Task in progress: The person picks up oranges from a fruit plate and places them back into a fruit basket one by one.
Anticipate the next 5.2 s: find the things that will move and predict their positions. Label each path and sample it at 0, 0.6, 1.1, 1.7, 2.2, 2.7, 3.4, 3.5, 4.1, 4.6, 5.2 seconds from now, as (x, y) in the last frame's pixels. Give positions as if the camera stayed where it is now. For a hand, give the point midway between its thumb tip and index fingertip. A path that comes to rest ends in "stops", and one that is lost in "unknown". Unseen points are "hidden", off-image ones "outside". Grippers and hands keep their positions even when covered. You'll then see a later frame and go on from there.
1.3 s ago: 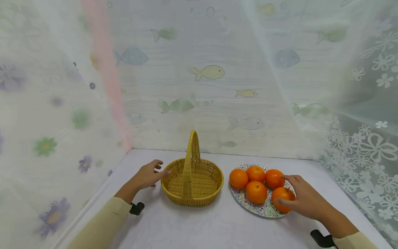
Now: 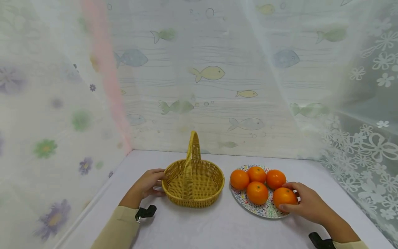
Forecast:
orange: (285, 199) (286, 193) (281, 181) (270, 168) (249, 159) (235, 161) (213, 172) (212, 174) (206, 182) (205, 185) (205, 186)
right hand: (278, 196) (280, 190) (275, 177) (265, 164) (245, 156) (231, 159) (209, 170) (207, 172) (203, 180) (202, 184) (201, 185)

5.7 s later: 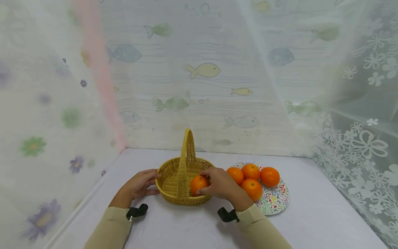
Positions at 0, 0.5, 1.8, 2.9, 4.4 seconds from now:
right hand: (196, 184) (196, 184) (216, 169) (229, 172) (228, 168)

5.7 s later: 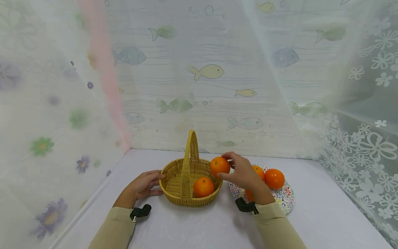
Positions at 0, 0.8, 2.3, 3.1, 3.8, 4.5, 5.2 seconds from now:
orange: (204, 187) (199, 188) (182, 187) stops
orange: (220, 167) (212, 171) (205, 183) stops
right hand: (218, 166) (210, 170) (204, 182) (204, 181) (219, 180) (241, 184) (249, 188)

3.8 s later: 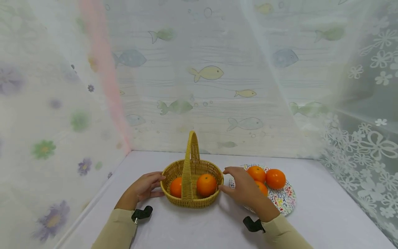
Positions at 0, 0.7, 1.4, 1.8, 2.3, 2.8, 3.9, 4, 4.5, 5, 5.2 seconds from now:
orange: (258, 192) (258, 192) (256, 191) (256, 191) (255, 190) (251, 185) (235, 179) (234, 178) (227, 177) (220, 176) (217, 176)
right hand: (220, 180) (242, 184) (251, 189) (251, 189) (250, 188) (247, 183) (230, 177) (229, 176) (221, 175) (214, 175) (212, 174)

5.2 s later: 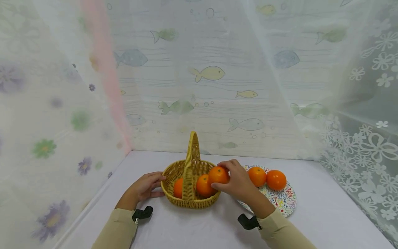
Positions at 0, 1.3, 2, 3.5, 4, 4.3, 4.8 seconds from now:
orange: (206, 185) (194, 184) (196, 174) stops
orange: (218, 176) (210, 180) (208, 184) (199, 188) stops
right hand: (213, 175) (205, 179) (203, 183) (194, 188) stops

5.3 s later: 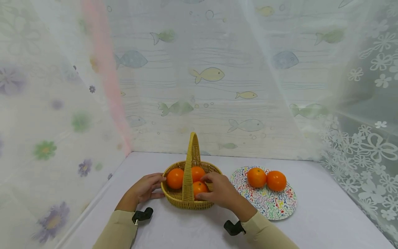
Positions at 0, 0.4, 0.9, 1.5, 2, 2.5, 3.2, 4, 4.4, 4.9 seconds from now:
orange: (257, 178) (257, 178) (257, 178) (257, 178) (257, 178) (257, 178) (254, 177) (248, 179) stops
right hand: (196, 188) (202, 186) (213, 185) (229, 174) (241, 170) (248, 169) (247, 172) (244, 174) stops

